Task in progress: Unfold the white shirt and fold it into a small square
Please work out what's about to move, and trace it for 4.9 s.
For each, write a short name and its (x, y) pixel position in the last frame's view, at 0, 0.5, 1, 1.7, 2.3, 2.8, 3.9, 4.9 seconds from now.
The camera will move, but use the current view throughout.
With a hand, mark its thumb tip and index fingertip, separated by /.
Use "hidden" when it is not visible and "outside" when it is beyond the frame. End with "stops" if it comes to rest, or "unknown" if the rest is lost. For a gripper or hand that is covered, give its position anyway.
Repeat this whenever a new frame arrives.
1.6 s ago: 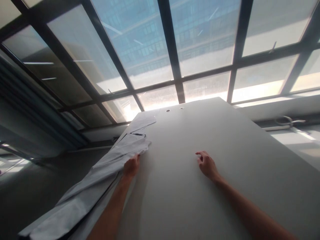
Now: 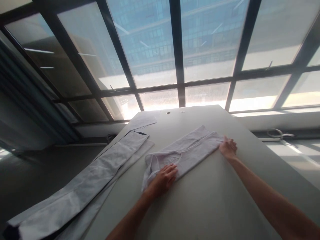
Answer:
white long-sleeved shirt: (179, 156) (184, 152) (184, 154) (184, 154) (191, 156) (192, 154) stops
left hand: (173, 177)/(180, 171) (157, 170)/(157, 167) (159, 165)/(158, 169) (162, 168)/(166, 161) (193, 189)/(186, 174) (186, 157)/(187, 151) (177, 169)/(182, 164) (176, 171)/(182, 167)
right hand: (221, 144)/(222, 138) (178, 169)/(179, 157) (173, 175)/(174, 163) (177, 168)/(177, 157) (198, 156)/(194, 147) (189, 158)/(191, 149) (188, 158)/(191, 150) (190, 162)/(191, 154)

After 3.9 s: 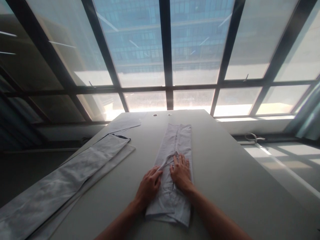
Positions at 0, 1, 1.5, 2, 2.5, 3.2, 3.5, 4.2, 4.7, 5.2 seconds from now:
white long-sleeved shirt: (174, 161) (174, 162) (174, 161) (174, 163) (175, 164) (175, 164) (174, 163) (175, 163) (181, 169) (180, 168)
left hand: (159, 178)/(165, 172) (158, 181)/(164, 175) (159, 182)/(165, 176) (160, 180)/(165, 174) (161, 180)/(165, 174) (161, 179)/(167, 173) (162, 178)/(166, 170) (165, 179)/(168, 170) (167, 178)/(170, 176) (171, 171)/(172, 161)
right hand: (172, 165)/(175, 155) (174, 170)/(175, 160) (174, 171)/(175, 161) (174, 169)/(176, 160) (174, 169)/(176, 161) (174, 170)/(175, 161) (174, 169)/(176, 159) (173, 168)/(176, 159) (182, 174)/(184, 164) (181, 172)/(182, 164)

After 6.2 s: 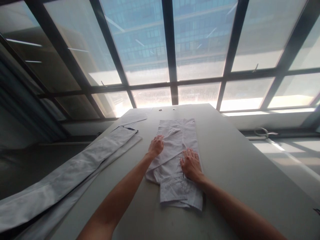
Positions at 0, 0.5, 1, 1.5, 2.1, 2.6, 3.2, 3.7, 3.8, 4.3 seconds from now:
white long-sleeved shirt: (176, 155) (177, 155) (182, 153) (181, 153) (182, 153) (183, 155) (184, 156) (183, 155) stops
left hand: (163, 143)/(163, 137) (169, 149)/(169, 142) (169, 149)/(169, 143) (169, 148)/(169, 143) (169, 148)/(169, 142) (169, 149)/(169, 143) stops
right hand: (182, 158)/(184, 151) (179, 153)/(183, 148) (207, 145)/(207, 142) (194, 160)/(193, 159) (199, 150)/(200, 148) (194, 131)/(196, 131) (200, 125)/(202, 123) (180, 144)/(184, 137) (183, 145)/(188, 138) (197, 148)/(201, 142)

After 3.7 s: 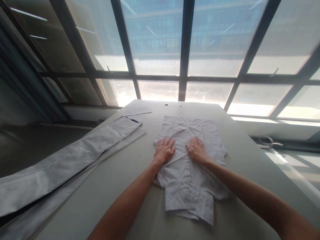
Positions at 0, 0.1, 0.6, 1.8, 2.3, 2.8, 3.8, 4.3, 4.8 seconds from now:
left hand: (175, 148)/(175, 141) (174, 148)/(174, 140) (174, 150)/(175, 141) (202, 143)/(203, 142) (199, 143)/(199, 134) (172, 129)/(176, 127) (95, 142)/(98, 138) (118, 146)/(114, 148) unknown
right hand: (187, 144)/(191, 137) (190, 146)/(195, 138) (204, 151)/(209, 144) (205, 150)/(207, 144) stops

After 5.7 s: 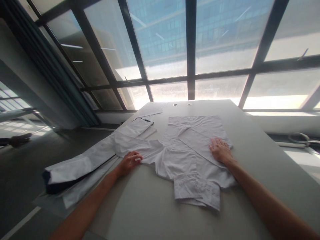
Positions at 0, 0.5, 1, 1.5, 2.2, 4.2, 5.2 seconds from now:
left hand: (140, 160)/(141, 160) (163, 147)/(163, 143) (163, 148)/(164, 142) (158, 158)/(161, 150) (171, 147)/(171, 142) (181, 147)/(181, 141) (184, 148)/(185, 142)
right hand: (211, 146)/(212, 139) (210, 146)/(211, 139) (210, 146)/(211, 139) (211, 146)/(212, 139) (211, 146)/(212, 139) (271, 130)/(276, 128) (231, 147)/(236, 141)

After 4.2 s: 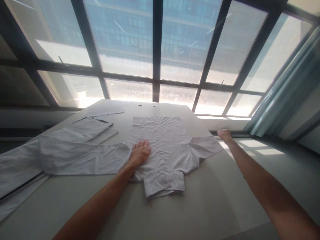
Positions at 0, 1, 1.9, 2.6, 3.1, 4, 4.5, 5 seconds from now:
left hand: (149, 148)/(148, 142) (152, 149)/(152, 143) (137, 151)/(134, 144) (122, 149)/(122, 144) (151, 159)/(152, 150) stops
right hand: (211, 127)/(213, 126) (189, 142)/(192, 137) (178, 145)/(180, 139) (185, 144)/(187, 139) (167, 152)/(167, 145) (162, 155)/(161, 147) (179, 144)/(181, 139) (165, 151)/(165, 144)

